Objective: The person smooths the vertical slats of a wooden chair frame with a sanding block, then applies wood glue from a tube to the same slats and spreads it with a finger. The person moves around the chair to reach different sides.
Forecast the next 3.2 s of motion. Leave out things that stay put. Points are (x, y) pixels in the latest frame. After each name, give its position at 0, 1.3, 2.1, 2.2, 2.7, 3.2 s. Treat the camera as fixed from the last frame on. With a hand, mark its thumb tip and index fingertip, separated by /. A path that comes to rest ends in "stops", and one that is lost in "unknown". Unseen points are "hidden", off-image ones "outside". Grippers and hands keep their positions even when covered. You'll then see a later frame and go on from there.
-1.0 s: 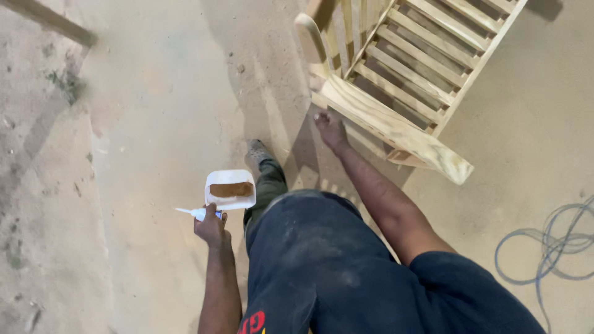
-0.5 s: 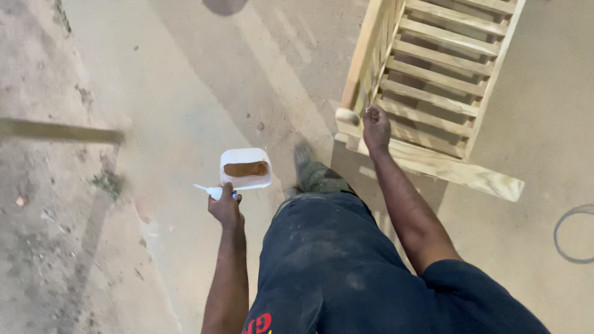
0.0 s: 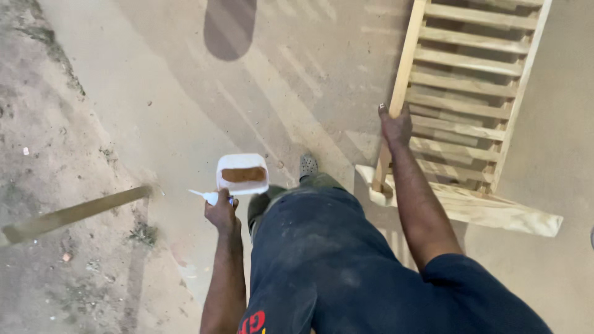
white plastic tub of brown powder: (242, 174) outside outside outside outside outside
small white glue bottle: (212, 198) outside outside outside outside outside
left hand: (226, 187)/(221, 186) outside outside outside outside outside
right hand: (379, 101)/(401, 97) (401, 46)/(432, 53) outside outside outside outside

